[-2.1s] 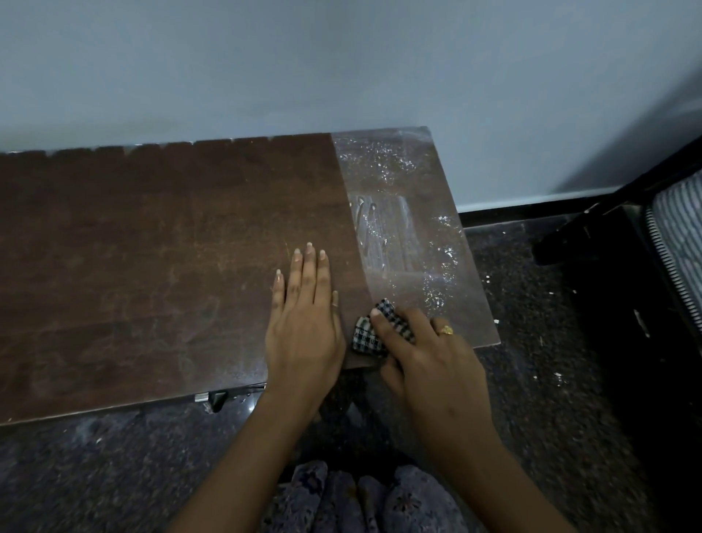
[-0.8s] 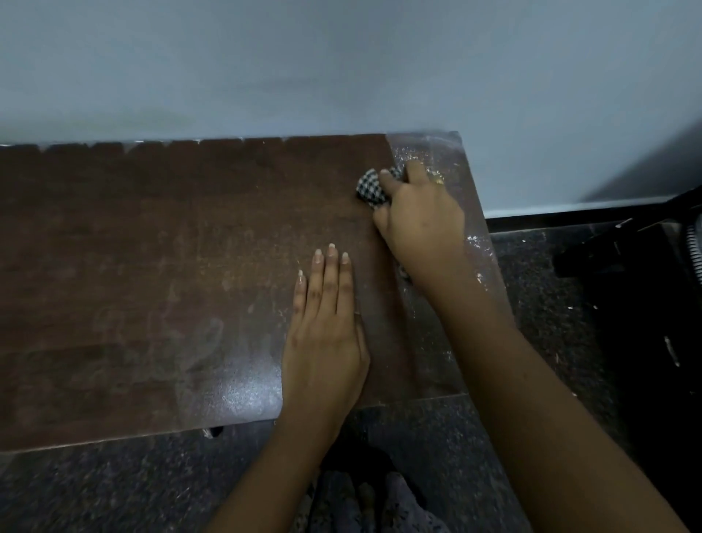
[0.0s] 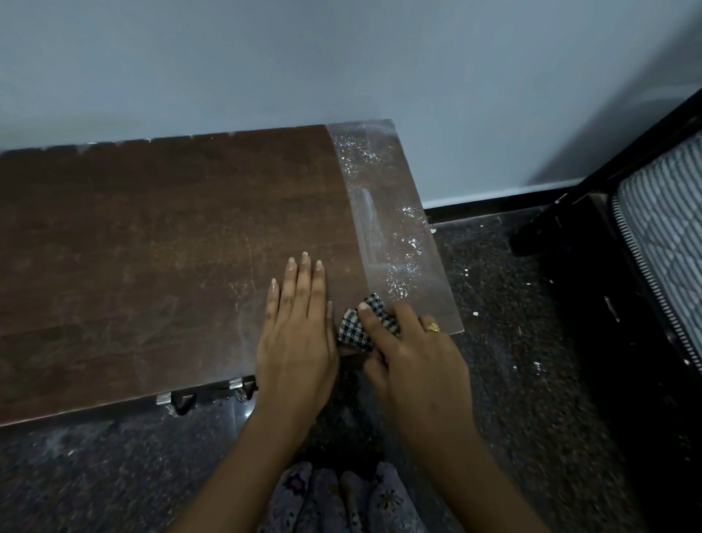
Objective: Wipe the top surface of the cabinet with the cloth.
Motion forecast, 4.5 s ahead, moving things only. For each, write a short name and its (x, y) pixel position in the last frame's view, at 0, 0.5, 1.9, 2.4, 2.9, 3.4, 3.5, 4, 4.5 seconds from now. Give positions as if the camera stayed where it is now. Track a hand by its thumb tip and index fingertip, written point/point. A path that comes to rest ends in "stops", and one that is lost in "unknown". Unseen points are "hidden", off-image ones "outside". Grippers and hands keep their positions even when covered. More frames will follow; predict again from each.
black and white checkered cloth: (365, 323) (354, 241) (375, 266) (404, 310) (388, 226) (353, 126) (354, 119) (383, 143) (428, 223)
left hand: (324, 302)/(314, 260) (327, 251)/(318, 209) (337, 258)/(324, 222) (368, 301)/(356, 256) (370, 257)/(357, 222) (372, 259)/(359, 226) (371, 259)/(359, 226) (371, 247)/(360, 222) (415, 232)/(424, 198)
right hand: (373, 359)/(369, 317) (360, 262)/(360, 230) (380, 306)/(381, 266) (407, 352)/(407, 306) (391, 254)/(394, 223) (359, 131)/(361, 113) (360, 124)/(365, 109) (388, 160)/(399, 135) (410, 249)/(418, 222)

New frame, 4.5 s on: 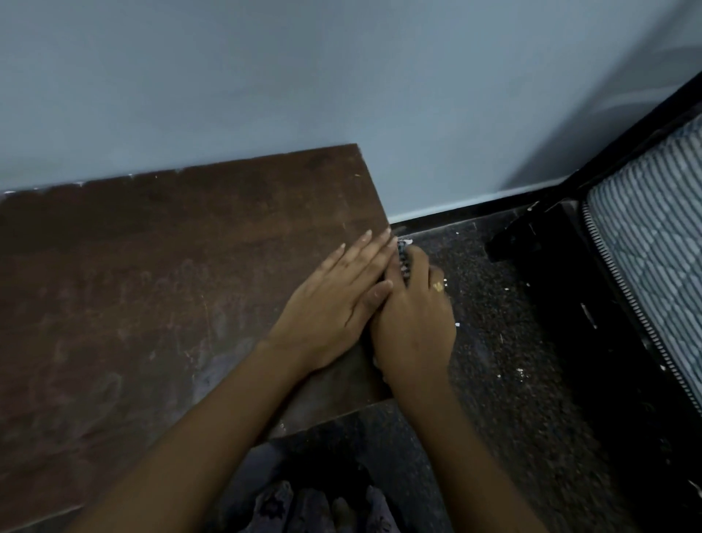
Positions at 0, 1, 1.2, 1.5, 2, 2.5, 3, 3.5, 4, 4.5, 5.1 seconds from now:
black and white checkered cloth: (403, 259) (362, 247) (364, 248) (391, 327) (355, 234) (282, 196) (140, 207) (9, 229) outside outside outside
left hand: (388, 282)/(396, 237) (352, 258)/(357, 225) (354, 256)/(360, 221) (383, 327)/(394, 280) (351, 218)/(366, 187) (267, 178)/(279, 141) (119, 196)/(130, 169) outside outside outside outside
right hand: (385, 289)/(392, 257) (362, 270)/(376, 239) (365, 271)/(380, 238) (370, 358)/(399, 296) (349, 238)/(371, 196) (268, 197)/(278, 145) (112, 209)/(128, 155) outside outside outside outside

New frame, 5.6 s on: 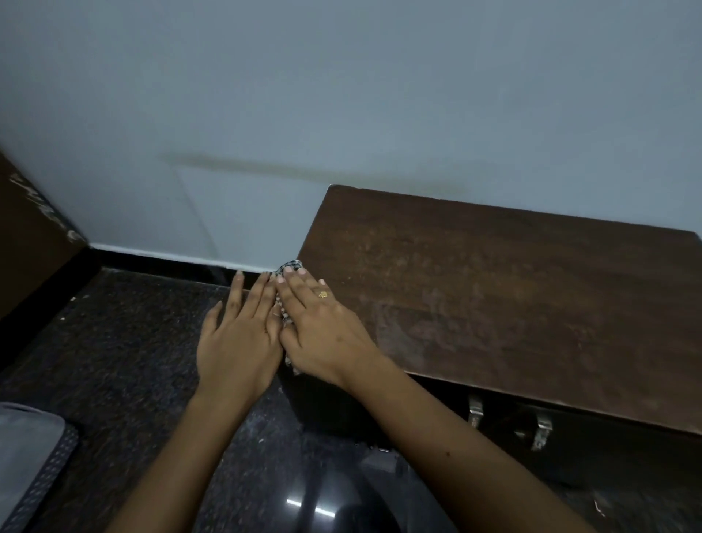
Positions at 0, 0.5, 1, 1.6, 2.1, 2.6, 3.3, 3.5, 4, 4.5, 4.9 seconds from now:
black and white checkered cloth: (284, 310) (318, 327) (444, 325) (487, 334) (308, 328) (360, 341) (609, 349) (700, 371) outside outside (691, 401)
left hand: (280, 315)/(273, 274) (315, 342)/(304, 288) (442, 313)/(432, 271) (481, 325)/(474, 281) (297, 326)/(292, 284) (357, 348)/(341, 303) (610, 348)/(595, 300) outside/(686, 315) outside outside (680, 406)/(694, 354)
right hand: (281, 316)/(279, 271) (320, 334)/(316, 288) (448, 323)/(441, 280) (495, 343)/(482, 292) (307, 330)/(306, 288) (368, 347)/(355, 304) (625, 349)/(605, 307) outside/(695, 325) outside outside outside/(699, 367)

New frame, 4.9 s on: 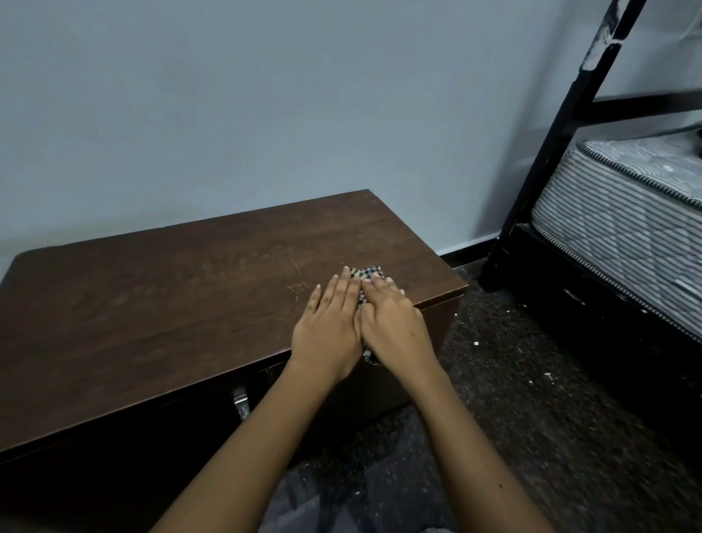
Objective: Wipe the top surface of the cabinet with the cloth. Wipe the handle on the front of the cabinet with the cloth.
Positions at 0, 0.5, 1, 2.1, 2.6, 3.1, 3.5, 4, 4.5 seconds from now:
black and white checkered cloth: (364, 299) (276, 328) (264, 377) (326, 440) (344, 466) (326, 464) (323, 446) (324, 435) (321, 440)
left hand: (358, 306)/(355, 267) (275, 338)/(262, 293) (246, 376)/(243, 331) (313, 427)/(317, 403) (333, 432)/(316, 404) (318, 445)/(288, 415) (304, 428)/(297, 408) (298, 403)/(308, 408) (301, 410)/(307, 411)
right hand: (368, 300)/(363, 274) (277, 331)/(276, 298) (255, 380)/(250, 338) (330, 429)/(329, 390) (337, 442)/(318, 433) (330, 440)/(310, 417) (316, 410)/(317, 394) (307, 390)/(317, 400) (312, 405)/(315, 408)

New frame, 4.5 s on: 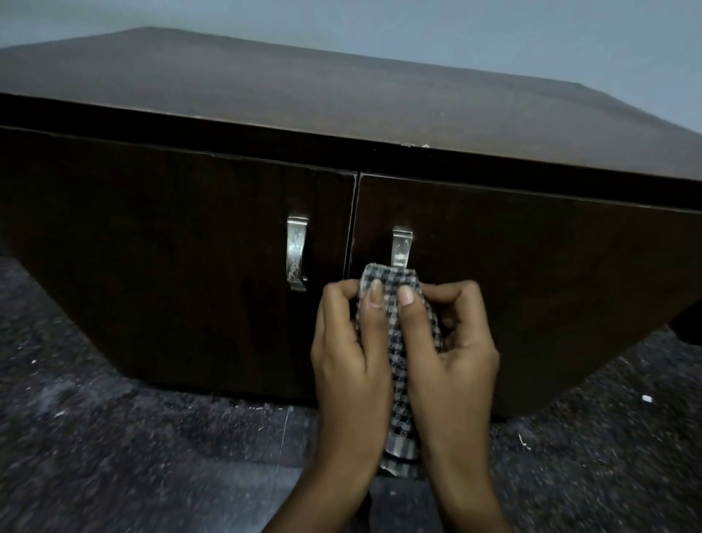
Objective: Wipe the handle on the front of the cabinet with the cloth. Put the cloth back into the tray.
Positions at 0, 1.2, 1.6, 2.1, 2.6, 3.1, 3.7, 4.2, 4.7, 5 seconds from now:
black and white checkered cloth: (395, 352) (389, 339) (380, 353) (313, 338) (298, 334) (296, 348) (302, 336) (299, 355) (261, 395) (184, 367)
left hand: (383, 281)/(389, 296) (380, 300)/(387, 308) (372, 299)/(379, 316) (285, 249)/(302, 266) (268, 245)/(283, 272) (279, 280)/(290, 300) (274, 244)/(286, 268) (283, 282)/(290, 301) (221, 318)/(249, 319) (123, 290)/(164, 306)
right hand: (401, 291)/(404, 300) (391, 302)/(395, 306) (389, 304)/(390, 318) (311, 246)/(328, 258) (286, 240)/(305, 269) (298, 284)/(301, 294) (296, 238)/(306, 271) (303, 285)/(306, 296) (249, 364)/(256, 330) (183, 328)/(174, 294)

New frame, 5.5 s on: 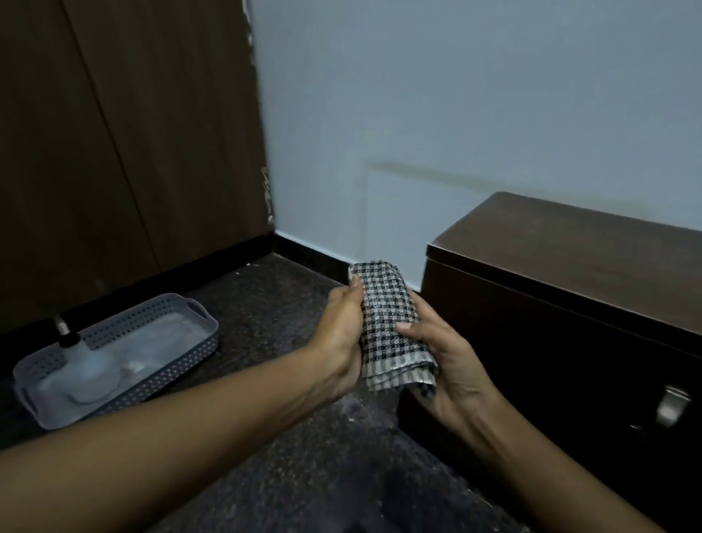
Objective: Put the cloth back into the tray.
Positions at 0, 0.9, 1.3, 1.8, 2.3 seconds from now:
black and white checkered cloth: (389, 326) (114, 254) (123, 259) (120, 289) (153, 327)
left hand: (361, 279)/(377, 285) (94, 248)/(95, 236) (107, 258)/(102, 247) (112, 288)/(97, 278) (145, 328)/(123, 316)
right hand: (389, 331)/(376, 282) (119, 249)/(108, 232) (130, 255)/(117, 246) (121, 279)/(107, 275) (154, 327)/(150, 317)

